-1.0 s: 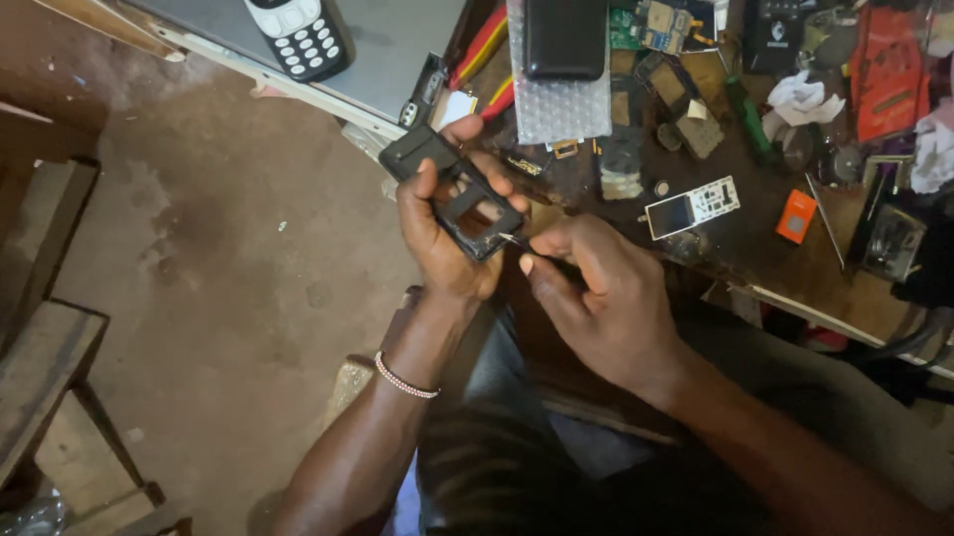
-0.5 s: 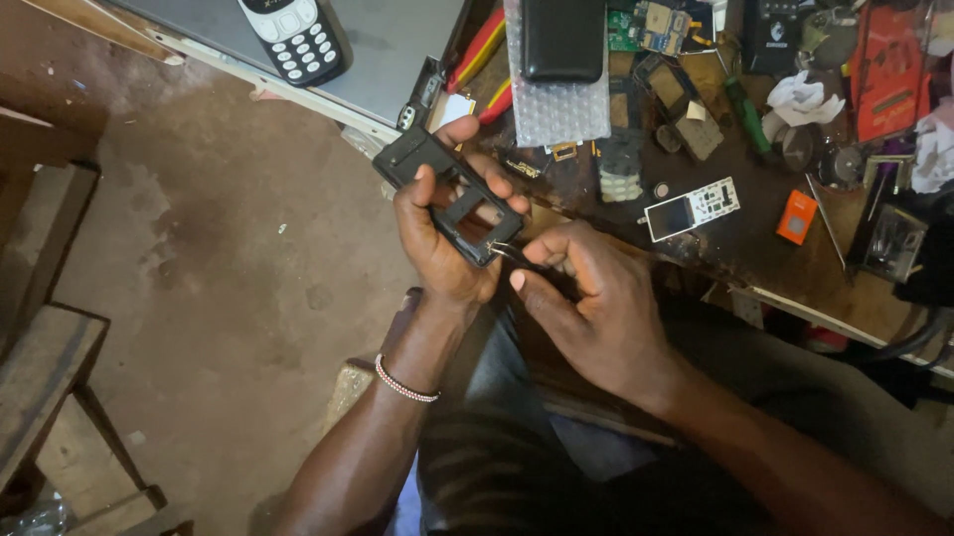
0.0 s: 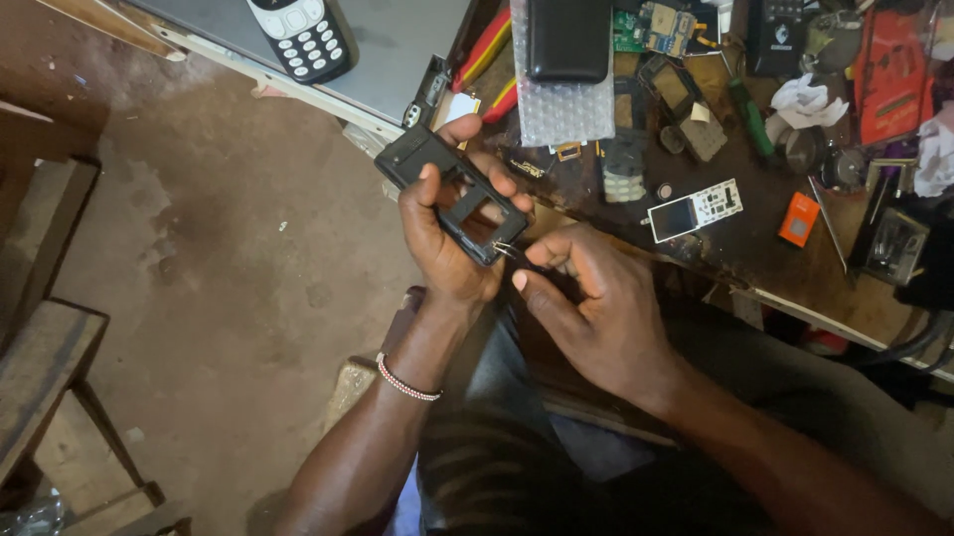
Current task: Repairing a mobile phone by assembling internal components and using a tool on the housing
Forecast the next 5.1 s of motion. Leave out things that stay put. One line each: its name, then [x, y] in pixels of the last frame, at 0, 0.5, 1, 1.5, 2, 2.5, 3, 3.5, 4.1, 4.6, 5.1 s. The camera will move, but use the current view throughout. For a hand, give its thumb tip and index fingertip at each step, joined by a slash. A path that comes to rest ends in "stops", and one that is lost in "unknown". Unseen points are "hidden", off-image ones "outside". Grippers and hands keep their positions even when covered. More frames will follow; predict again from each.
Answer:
black plastic phone housing: [452, 194] [453, 195] [451, 198] [453, 198] [439, 193] [419, 176] [426, 176] [431, 179] [446, 181] [543, 221] [504, 205]
left hand: [431, 170]/[475, 128] [433, 171]/[475, 128] [430, 172]/[473, 128] [431, 173]/[477, 129] [413, 165]/[461, 124] [460, 174]/[465, 104] [444, 172]/[479, 116] [433, 163]/[479, 117] [429, 153]/[500, 138] [484, 180]/[600, 191] [448, 162]/[560, 161]
right hand: [523, 274]/[537, 262] [526, 275]/[541, 258] [522, 271]/[537, 269] [531, 276]/[527, 266] [531, 275]/[540, 266] [528, 273]/[526, 244] [520, 289]/[520, 256] [516, 286]/[514, 258] [613, 232]/[608, 192] [749, 136]/[747, 117] [701, 226]/[693, 194]

